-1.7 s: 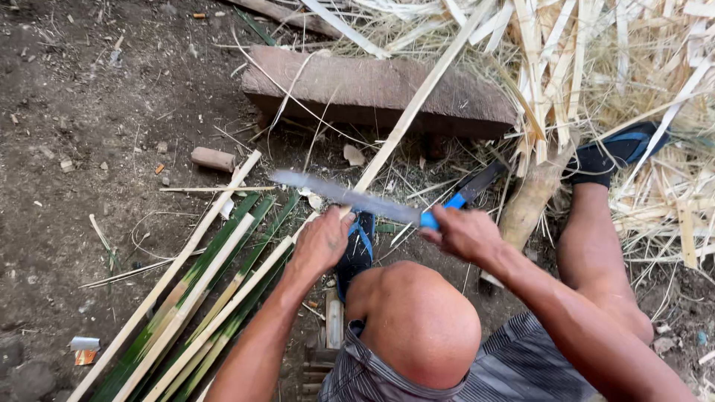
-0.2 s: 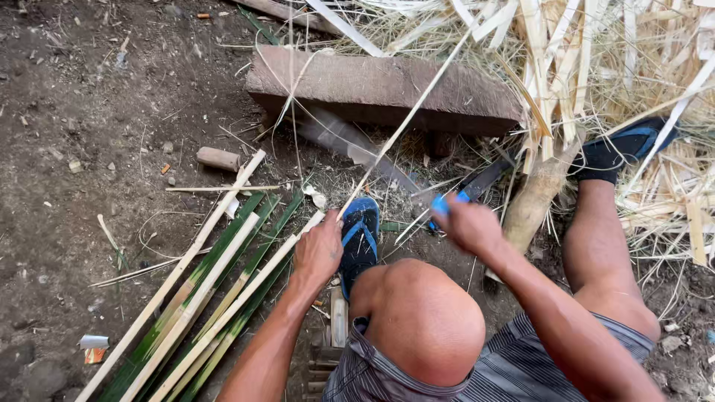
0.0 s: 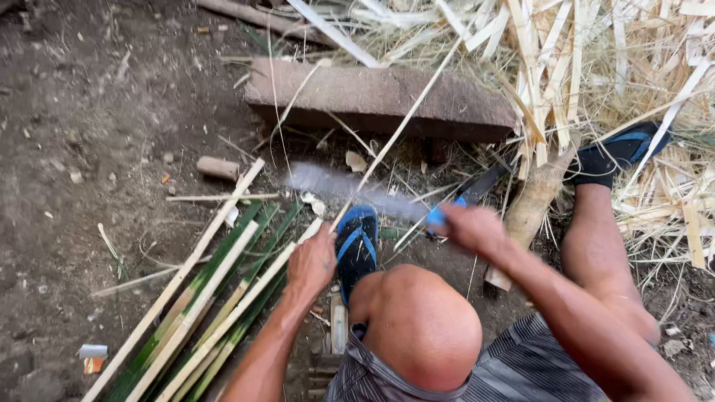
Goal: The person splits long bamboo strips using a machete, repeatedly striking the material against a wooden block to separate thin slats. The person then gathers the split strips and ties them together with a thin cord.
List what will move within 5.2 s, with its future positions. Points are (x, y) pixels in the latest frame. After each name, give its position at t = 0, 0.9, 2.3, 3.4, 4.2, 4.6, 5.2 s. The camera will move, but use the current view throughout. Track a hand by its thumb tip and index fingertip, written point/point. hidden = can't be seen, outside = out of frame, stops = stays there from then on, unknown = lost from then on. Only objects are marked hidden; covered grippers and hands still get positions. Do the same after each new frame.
machete with blue handle: (385, 202) (437, 139) (509, 90) (396, 179) (454, 123) (446, 130) (435, 135)
long bamboo strip with green skin: (354, 198) (386, 146) (333, 217) (342, 201) (355, 205) (379, 160) (352, 190)
left hand: (332, 237)/(326, 233) (379, 160)/(372, 133) (309, 259)/(303, 259) (319, 243)/(316, 241) (338, 241)/(338, 241) (389, 160)/(386, 154) (349, 204)/(334, 185)
right hand: (450, 202)/(463, 202) (456, 180)/(473, 183) (507, 130)/(530, 140) (446, 201)/(457, 199) (463, 164)/(485, 169) (456, 169)/(473, 175) (460, 171)/(482, 174)

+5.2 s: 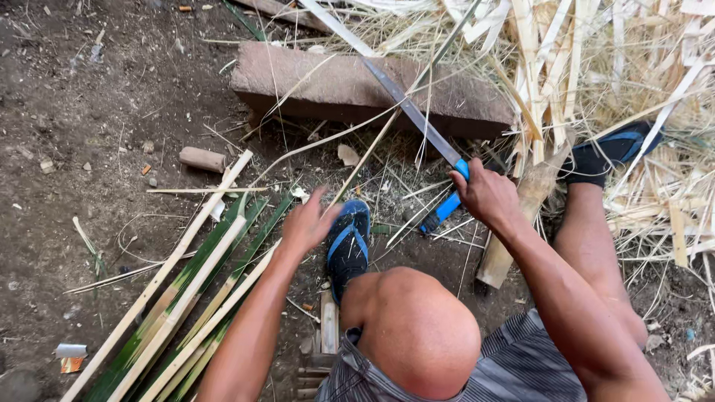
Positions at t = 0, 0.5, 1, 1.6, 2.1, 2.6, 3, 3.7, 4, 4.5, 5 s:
machete with blue handle: (428, 132) (402, 148) (480, 99) (406, 159) (405, 161) (438, 138) (532, 99) (469, 124) (458, 139) (417, 160) (483, 119)
long bamboo strip with green skin: (344, 188) (354, 188) (337, 200) (335, 200) (346, 203) (349, 205) (340, 214) (350, 207) (382, 173) (355, 204) (345, 206)
left hand: (341, 203)/(326, 183) (350, 206)/(348, 190) (314, 243)/(313, 225) (311, 242)/(304, 243) (333, 227)/(329, 230) (332, 236)/(325, 229) (314, 254)/(309, 244) (325, 241)/(319, 230) (379, 189)/(378, 151) (345, 233)/(336, 206) (326, 241)/(323, 229)
right hand: (454, 169)/(476, 172) (436, 180)/(461, 179) (478, 141)/(500, 151) (458, 188)/(468, 183) (433, 208)/(454, 207) (462, 173)/(483, 175) (513, 143)/(533, 152) (478, 166)/(500, 174) (461, 182)/(477, 191) (447, 193)/(467, 195) (493, 150)/(512, 163)

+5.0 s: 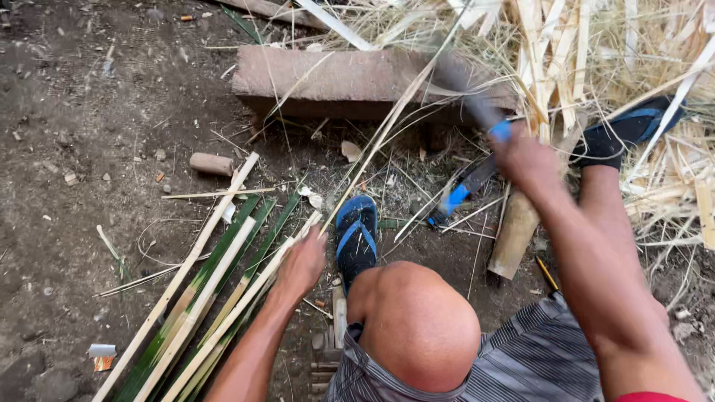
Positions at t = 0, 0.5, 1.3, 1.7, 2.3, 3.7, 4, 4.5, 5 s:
machete with blue handle: (478, 106) (423, 137) (375, 213) (389, 176) (383, 195) (468, 111) (390, 193) (374, 220) (373, 217)
left hand: (325, 235)/(322, 223) (325, 241)/(325, 243) (335, 228)/(333, 224) (331, 228)/(326, 224) (346, 219)/(348, 224) (311, 246)/(309, 231) (326, 238)/(315, 244) (332, 222)/(328, 227) (338, 221)/(335, 215)
right hand: (488, 137)/(509, 149) (445, 177)/(469, 178) (416, 236)/(432, 227) (442, 192)/(457, 194) (425, 222)/(442, 214) (484, 147)/(503, 151) (444, 213)/(447, 205) (421, 239)/(436, 227) (418, 228)/(433, 220)

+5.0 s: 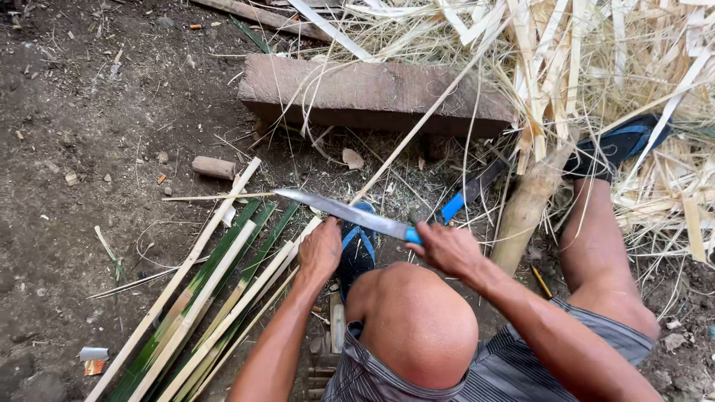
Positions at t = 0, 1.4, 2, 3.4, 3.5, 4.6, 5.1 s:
machete with blue handle: (372, 221) (438, 136) (419, 145) (497, 103) (483, 112) (506, 98) (458, 95)
long bamboo strip with green skin: (353, 202) (326, 226) (364, 178) (311, 256) (316, 248) (306, 249) (310, 237)
left hand: (338, 224)/(334, 218) (294, 264)/(292, 243) (364, 182)/(362, 179) (309, 263)/(306, 253) (317, 251)/(318, 249) (305, 257)/(306, 268) (307, 250)/(305, 243)
right hand: (416, 233)/(431, 226) (455, 172)/(472, 171) (452, 180)/(469, 182) (499, 131)/(511, 141) (481, 144)/(503, 150) (488, 136)/(502, 146) (465, 144)/(487, 149)

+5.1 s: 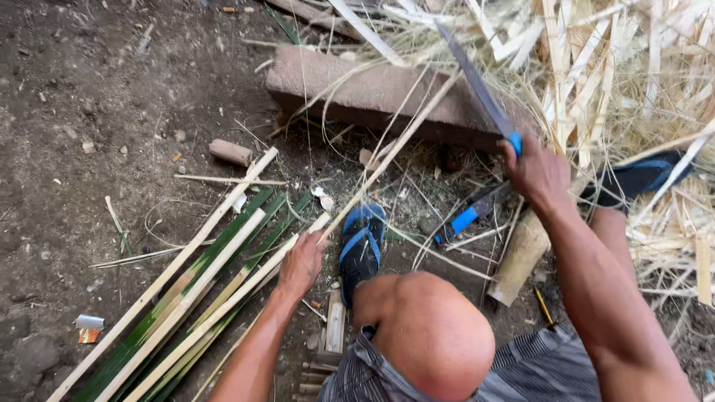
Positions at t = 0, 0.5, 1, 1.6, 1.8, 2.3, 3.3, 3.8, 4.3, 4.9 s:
machete with blue handle: (492, 106) (404, 181) (511, 121) (551, 118) (489, 143) (416, 175) (456, 151) (412, 185) (461, 173) (521, 155)
long bamboo strip with green skin: (325, 234) (339, 227) (315, 248) (322, 248) (341, 224) (332, 236) (316, 262) (230, 328) (247, 301) (247, 301)
bunch of thin bamboo shavings: hidden hidden hidden hidden hidden hidden hidden hidden (313, 120) (458, 109)
left hand: (321, 248)/(320, 240) (344, 238)/(333, 222) (322, 257)/(309, 254) (323, 257)/(319, 251) (337, 232)/(340, 229) (330, 245)/(325, 241) (361, 219)/(358, 200) (280, 298)/(276, 291) (326, 145)/(327, 137) (444, 139)/(447, 144)
right hand: (494, 156)/(516, 164) (439, 220)/(453, 217) (515, 165)/(531, 174) (544, 151)/(554, 160) (500, 184)/(520, 173) (469, 213)/(468, 198) (466, 198)/(483, 201) (431, 221)/(443, 224) (453, 217)/(464, 222) (514, 206)/(520, 189)

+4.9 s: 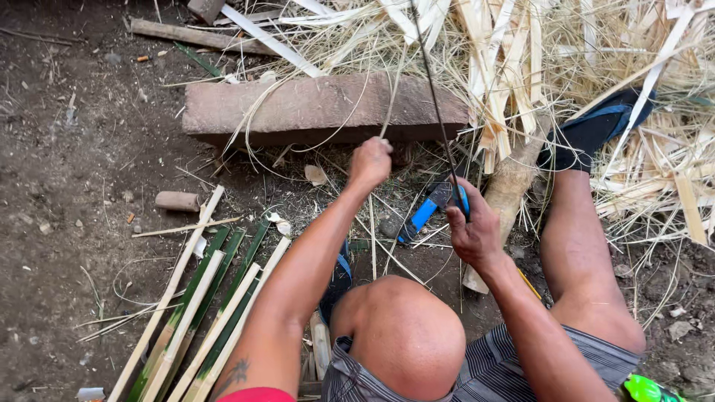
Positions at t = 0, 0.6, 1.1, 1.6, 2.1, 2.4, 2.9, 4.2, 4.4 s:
machete with blue handle: (447, 151) (504, 174) (510, 173) (472, 149) (636, 280) (633, 378) outside outside (525, 394)
black rubber cord: hidden hidden hidden hidden (511, 380) (511, 380) (511, 380) (564, 263) (557, 267)
left hand: (384, 145)/(390, 148) (404, 68)/(419, 24) (458, 150)/(451, 154) (404, 155)/(391, 146) outside (577, 321)/(584, 298) outside (614, 217)/(629, 221) (609, 219)/(625, 225)
right hand: (450, 206)/(456, 185) (487, 222)/(485, 229) (497, 221)/(493, 221) (475, 191)/(481, 197) (602, 333)/(591, 333) (588, 400)/outside outside outside outside

